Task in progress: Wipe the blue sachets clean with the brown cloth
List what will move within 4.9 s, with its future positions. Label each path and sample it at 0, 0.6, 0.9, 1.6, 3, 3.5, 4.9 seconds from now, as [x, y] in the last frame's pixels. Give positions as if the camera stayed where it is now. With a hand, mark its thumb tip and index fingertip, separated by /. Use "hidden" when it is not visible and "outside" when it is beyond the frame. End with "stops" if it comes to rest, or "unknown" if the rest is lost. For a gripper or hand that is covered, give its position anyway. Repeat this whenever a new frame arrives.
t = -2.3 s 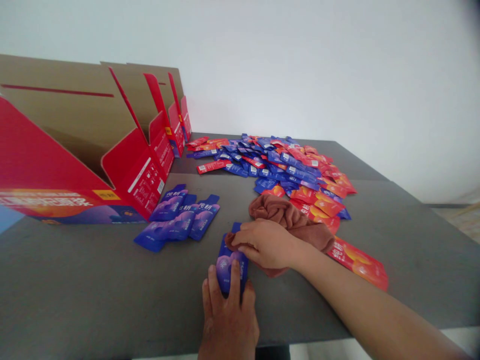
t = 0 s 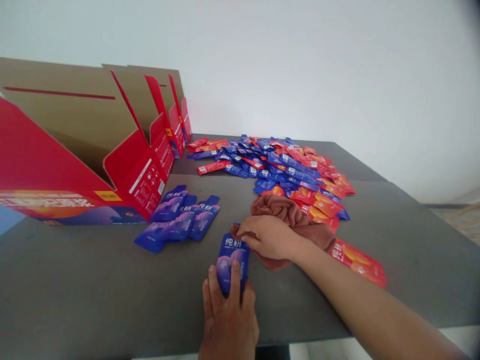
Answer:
right hand: [243, 238]/[237, 239] [238, 258]/[231, 259] [242, 241]/[236, 241] [241, 243]/[236, 243] [238, 265]/[230, 266] [242, 241]/[237, 241] [238, 261]/[232, 261]

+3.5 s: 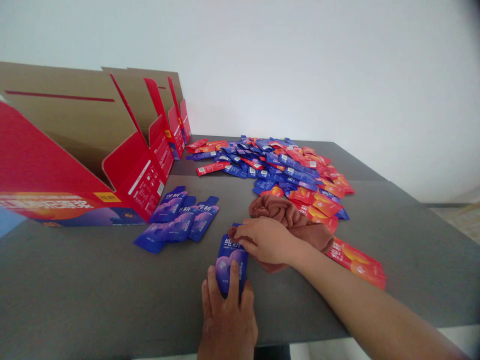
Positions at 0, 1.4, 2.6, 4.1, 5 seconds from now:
right hand: [241, 241]/[236, 241] [237, 261]/[231, 261] [242, 244]/[236, 245] [240, 260]/[234, 263] [244, 258]/[233, 261]

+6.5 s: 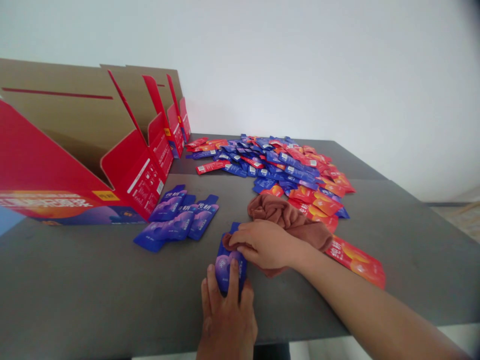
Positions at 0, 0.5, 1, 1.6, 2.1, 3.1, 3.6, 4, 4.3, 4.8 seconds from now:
right hand: [240, 250]/[231, 251] [240, 244]/[231, 245] [240, 248]/[233, 249] [240, 241]/[232, 241] [240, 257]/[232, 259] [238, 256]/[231, 258] [240, 242]/[232, 242] [239, 256]/[232, 256] stops

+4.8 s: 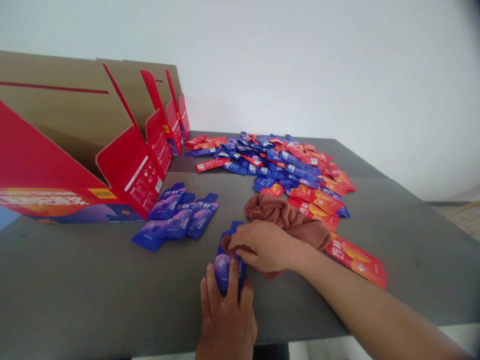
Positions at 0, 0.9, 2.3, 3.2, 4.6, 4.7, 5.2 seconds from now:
right hand: [239, 252]/[231, 254] [239, 255]/[230, 257] [241, 242]/[234, 242] [239, 246]/[229, 246] [239, 244]/[231, 243] [240, 241]/[233, 240] [243, 259]/[229, 262]

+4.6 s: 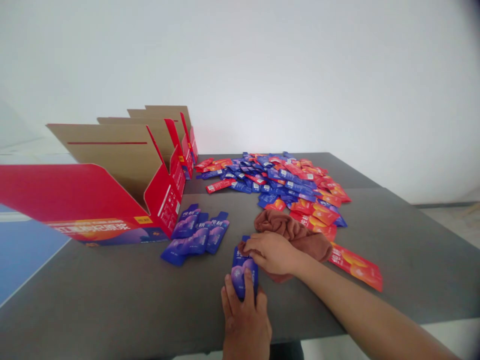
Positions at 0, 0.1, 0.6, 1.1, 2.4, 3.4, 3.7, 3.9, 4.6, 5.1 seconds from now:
right hand: [251, 256]/[244, 256] [252, 254]/[245, 253] [256, 269]/[244, 273] [255, 256]/[246, 258] [256, 267]/[246, 269] [256, 260]/[248, 262] [256, 257]/[248, 258] [257, 263]/[248, 265] stops

